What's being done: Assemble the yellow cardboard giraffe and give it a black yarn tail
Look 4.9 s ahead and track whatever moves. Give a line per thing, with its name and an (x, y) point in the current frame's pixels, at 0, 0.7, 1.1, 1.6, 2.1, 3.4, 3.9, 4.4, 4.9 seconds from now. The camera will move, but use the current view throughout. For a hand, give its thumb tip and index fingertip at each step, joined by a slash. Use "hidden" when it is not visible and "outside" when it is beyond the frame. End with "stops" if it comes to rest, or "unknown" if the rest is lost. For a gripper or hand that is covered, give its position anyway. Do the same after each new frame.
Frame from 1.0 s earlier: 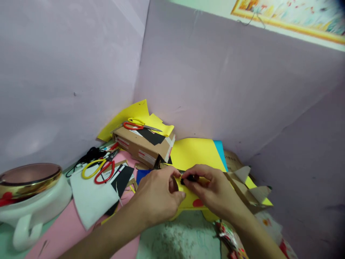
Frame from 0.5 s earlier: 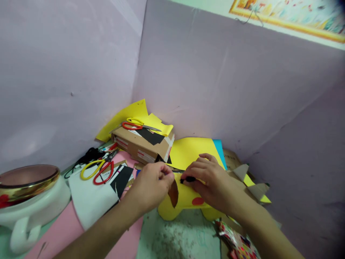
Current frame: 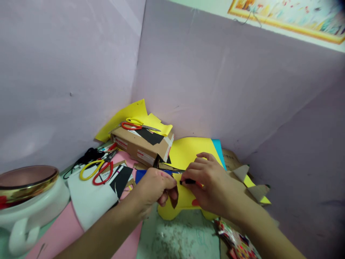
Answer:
black yarn tail: (187, 181) (187, 179) (186, 176) (186, 176) (183, 172) (181, 173) stops
left hand: (177, 184)/(175, 195) (177, 181)/(175, 192) (178, 178)/(174, 190) (175, 172)/(170, 173) (188, 173)/(186, 173) (171, 181)/(164, 185) (168, 174)/(156, 163) (151, 209)/(148, 204) (151, 208)/(148, 204)
right hand: (187, 183)/(183, 188) (190, 184)/(183, 186) (199, 179)/(185, 169) (209, 187)/(202, 185) (202, 197)/(191, 193) (201, 190)/(194, 178) outside/(331, 196) (314, 194)/(286, 193) (290, 186)/(272, 191)

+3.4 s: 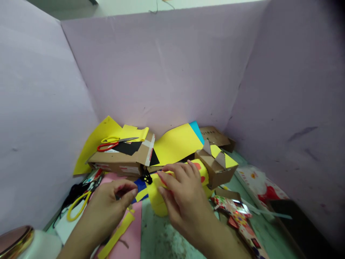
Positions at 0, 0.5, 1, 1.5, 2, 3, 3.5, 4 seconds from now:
large scissors with red and yellow handles and dark blades: (84, 203) (84, 203) (84, 203) (84, 203) (90, 199) hidden hidden (137, 221)
left hand: (139, 190)/(138, 194) (127, 186)/(118, 179) (137, 221)/(137, 217) (136, 221)/(138, 217) (87, 200)/(87, 198) unknown
right hand: (164, 186)/(157, 178) (260, 156)/(253, 146) (264, 143)/(249, 150) (248, 143)/(240, 153) (257, 150)/(249, 147) (150, 184)/(149, 179) (150, 182)/(147, 181) (153, 180)/(148, 181)

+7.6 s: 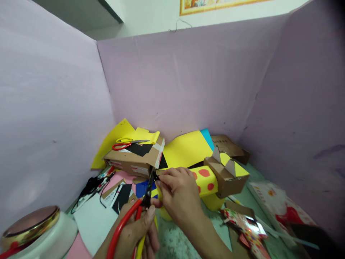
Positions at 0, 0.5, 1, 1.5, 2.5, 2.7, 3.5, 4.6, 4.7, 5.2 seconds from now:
large scissors with red and yellow handles and dark blades: (143, 211) (143, 209) (144, 210) (143, 205) (133, 199) (128, 209) (121, 210) (122, 222) stops
left hand: (160, 203)/(161, 201) (160, 202)/(147, 239) (157, 205)/(165, 230) (157, 201)/(158, 232) (150, 190)/(153, 190) (143, 202)/(150, 204) (122, 209)/(120, 210) (157, 175)/(156, 177) (157, 176)/(156, 178) (147, 165)/(148, 168)
right hand: (159, 181)/(156, 185) (159, 181)/(157, 186) (159, 182)/(156, 186) (159, 182)/(156, 188) (160, 181)/(156, 185) (160, 181)/(156, 183) (160, 183)/(154, 179) (170, 178)/(163, 162) (167, 179)/(161, 163) (162, 181)/(156, 163)

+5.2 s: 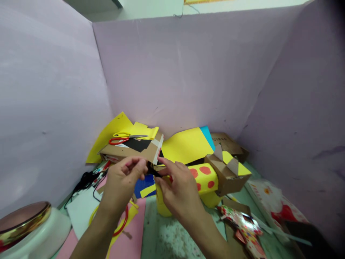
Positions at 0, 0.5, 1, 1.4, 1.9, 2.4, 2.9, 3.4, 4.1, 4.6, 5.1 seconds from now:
yellow cardboard giraffe with red spots: (196, 178) (196, 178) (196, 178) (196, 178) (196, 178) (196, 178) (196, 178) (195, 181) (199, 164) (209, 158) (201, 155)
black yarn tail: (153, 170) (153, 174) (153, 173) (156, 175) (156, 175) (156, 175) (156, 175) (156, 175) (154, 152) (175, 146) (175, 141)
left hand: (146, 161)/(147, 164) (156, 167)/(158, 172) (144, 173)/(151, 169) (143, 175)/(147, 164) (143, 172)/(143, 170) (142, 176)/(138, 187) (143, 199)/(144, 193) (170, 211)/(158, 188) (177, 190)/(169, 171) (186, 169)/(184, 167) (183, 174)/(177, 163)
right hand: (161, 178)/(156, 159) (161, 179)/(158, 158) (160, 181)/(157, 158) (180, 168)/(174, 150) (188, 161)/(185, 147) (270, 153)/(292, 136) (253, 200)/(256, 187) unknown

